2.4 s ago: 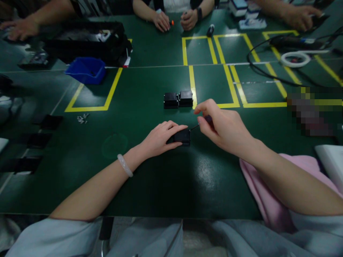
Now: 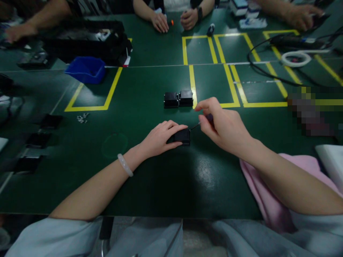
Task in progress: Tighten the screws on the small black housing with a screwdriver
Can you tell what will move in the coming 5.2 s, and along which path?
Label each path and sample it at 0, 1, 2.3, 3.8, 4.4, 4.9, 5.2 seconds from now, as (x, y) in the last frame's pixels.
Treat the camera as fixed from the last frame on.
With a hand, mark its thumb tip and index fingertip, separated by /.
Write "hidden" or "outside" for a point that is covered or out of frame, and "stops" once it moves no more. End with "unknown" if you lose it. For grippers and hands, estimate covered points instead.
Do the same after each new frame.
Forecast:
right hand: (201, 118)/(195, 111) (199, 119)/(197, 115) (198, 119)/(196, 117) (197, 120)/(194, 114) (197, 119)/(195, 116) stops

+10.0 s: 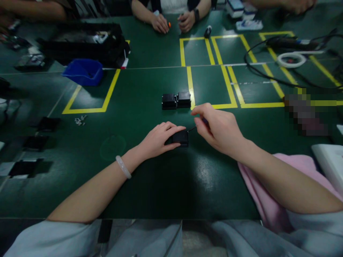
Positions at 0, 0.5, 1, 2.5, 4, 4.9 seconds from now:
left hand: (179, 144)/(184, 129) (179, 144)/(185, 128) (178, 138)/(186, 126) (176, 132)/(183, 129) stops

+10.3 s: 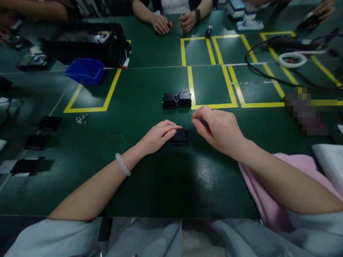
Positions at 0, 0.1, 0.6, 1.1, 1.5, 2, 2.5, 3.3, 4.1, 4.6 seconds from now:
left hand: (176, 131)/(183, 128) (176, 131)/(183, 128) (176, 131)/(183, 128) (176, 131)/(183, 128) (176, 131)/(183, 128) (176, 131)/(183, 129) (176, 130)/(183, 128) (176, 131)/(182, 127) (178, 144)/(184, 128) (179, 142)/(185, 128)

